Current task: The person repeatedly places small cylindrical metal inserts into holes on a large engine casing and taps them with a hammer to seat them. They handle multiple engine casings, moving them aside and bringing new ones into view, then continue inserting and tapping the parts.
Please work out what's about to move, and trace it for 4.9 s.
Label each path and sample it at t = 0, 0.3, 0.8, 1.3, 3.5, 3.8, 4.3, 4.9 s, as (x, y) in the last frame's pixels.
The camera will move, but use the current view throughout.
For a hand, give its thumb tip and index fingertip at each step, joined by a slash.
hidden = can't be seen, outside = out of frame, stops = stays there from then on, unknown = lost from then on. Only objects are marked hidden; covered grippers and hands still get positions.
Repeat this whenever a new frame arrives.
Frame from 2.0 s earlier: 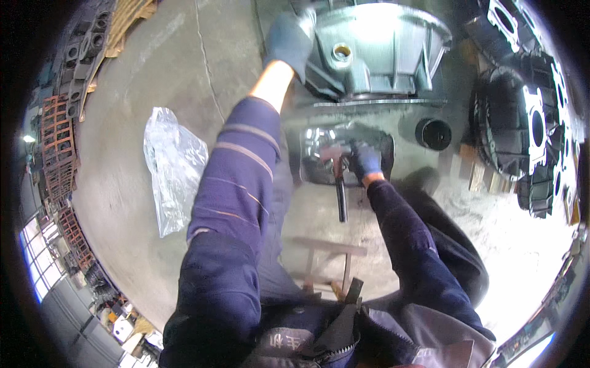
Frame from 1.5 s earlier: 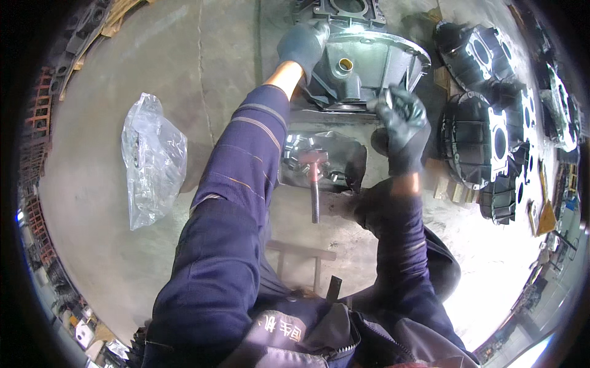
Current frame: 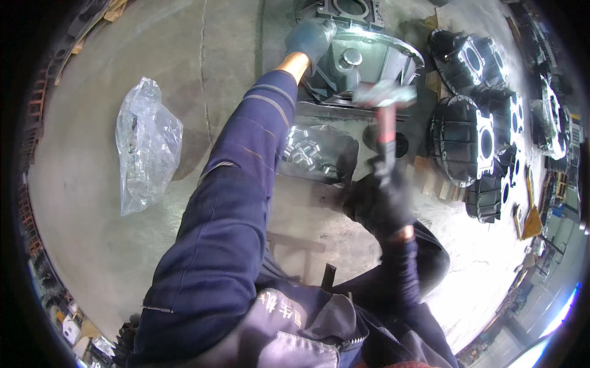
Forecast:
red and black hammer: (386, 121) (513, 97) (554, 93) (562, 92) (536, 102) (486, 41) (441, 50) (485, 43)
right hand: (378, 164)/(374, 159) (446, 119)/(453, 111) (465, 96)/(468, 89) (474, 84)/(475, 74) (446, 88)/(452, 80) (474, 94)/(475, 90) (449, 108)/(455, 104) (466, 94)/(471, 95)

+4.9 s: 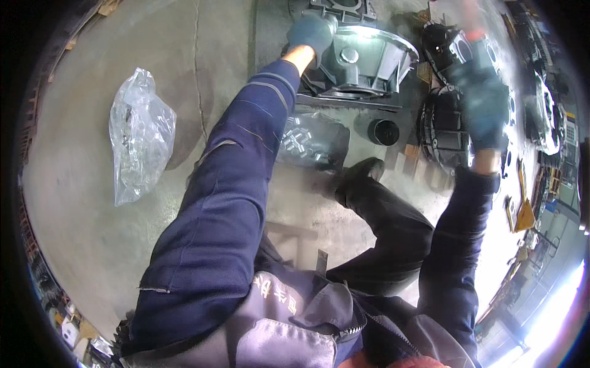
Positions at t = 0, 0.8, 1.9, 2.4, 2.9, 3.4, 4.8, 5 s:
large grey engine casing: (358, 60) (356, 61) (352, 66) (350, 63) (344, 64) (364, 52) (347, 60) (339, 69)
red and black hammer: (475, 33) (417, 63) (312, 153) stops
left hand: (329, 17)/(316, 22) (330, 18)/(317, 26) (307, 28)/(304, 28) (302, 28)/(291, 34) (294, 25)/(284, 40) (366, 10)/(340, 13) (335, 11)/(313, 22) (329, 11)/(306, 22)
right hand: (455, 80)/(460, 82) (413, 89)/(422, 84) (347, 85)/(363, 72) (342, 106)/(349, 100) (328, 105)/(329, 98) (365, 91)/(349, 85) (378, 89)/(354, 81) (368, 101)/(348, 101)

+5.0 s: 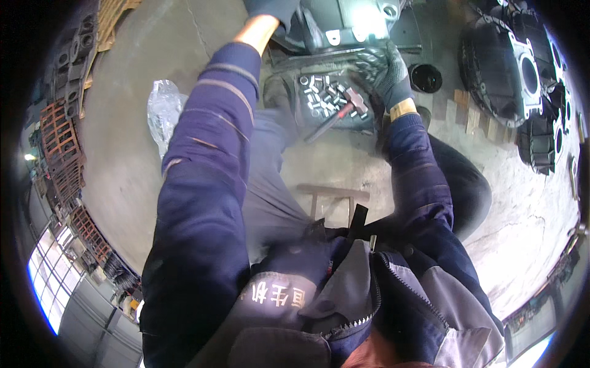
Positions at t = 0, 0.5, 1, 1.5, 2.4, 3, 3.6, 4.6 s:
large grey engine casing: (339, 20) (327, 38) (338, 14) (318, 18) stops
cylindrical metal insert: hidden hidden hidden hidden (422, 34) (433, 35) (424, 44) (435, 47)
left hand: outside outside outside (405, 32)/(401, 29) (418, 46)/(448, 19) (410, 33)/(413, 11) (407, 41)/(415, 12) (396, 14)/outside
right hand: (389, 47)/(368, 51) (366, 118)/(372, 115) (370, 102)/(376, 103) (406, 59)/(422, 35) (432, 47)/(420, 33) (427, 54)/(440, 27) (428, 56)/(433, 28) (436, 60)/(440, 38)

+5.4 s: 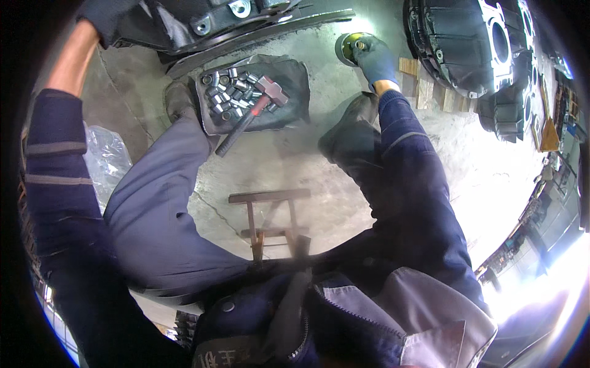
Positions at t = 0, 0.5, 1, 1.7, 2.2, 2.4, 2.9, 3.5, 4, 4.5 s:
large grey engine casing: (207, 18) hidden hidden outside outside outside outside outside outside outside
cylindrical metal insert: (359, 46) (353, 47) (359, 47) outside outside outside outside outside stops
right hand: (356, 47)/(360, 40) (352, 47)/(354, 42) (356, 47)/(360, 42) outside outside outside outside outside (266, 113)/(269, 119) (235, 128)/(233, 130)

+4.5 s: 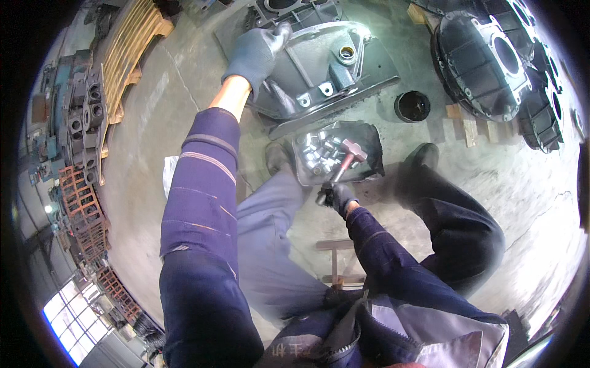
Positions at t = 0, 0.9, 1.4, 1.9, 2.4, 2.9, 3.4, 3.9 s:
large grey engine casing: (306, 70) (310, 66) (310, 68) (310, 68) (312, 89) (307, 89) (310, 70) (307, 72)
red and black hammer: (344, 166) (380, 53) (379, 53) (377, 57) (358, 169) (364, 157) stops
left hand: (290, 26)/(276, 46) (297, 24)/(284, 37) (296, 23)/(282, 36) (295, 23)/(281, 36) (293, 15)/(280, 26) (290, 22)/(277, 42) (292, 29)/(279, 49) (295, 27)/(283, 45)
right hand: (324, 183)/(322, 184) (394, 108)/(409, 98) (396, 104)/(409, 98) (392, 111)/(407, 104) (352, 188)/(354, 195) (336, 155)/(341, 146) (329, 151)/(335, 149) (388, 112)/(385, 111)

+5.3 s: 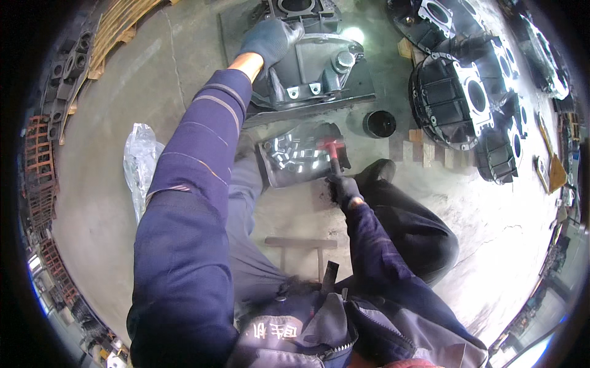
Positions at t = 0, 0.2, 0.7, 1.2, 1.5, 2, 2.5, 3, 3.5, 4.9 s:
red and black hammer: (333, 156) (389, 103) (379, 82) (376, 73) (486, 3) (444, 9) (397, 30) (385, 57) (381, 70) (352, 143)
right hand: (328, 179)/(324, 182) (387, 159)/(382, 157) (387, 130)/(396, 127) (388, 123)/(397, 122) (470, 59)/(470, 62) (452, 61)/(456, 62) (427, 91)/(437, 78) (417, 109)/(421, 103) (405, 113)/(413, 109) (332, 184)/(334, 187)

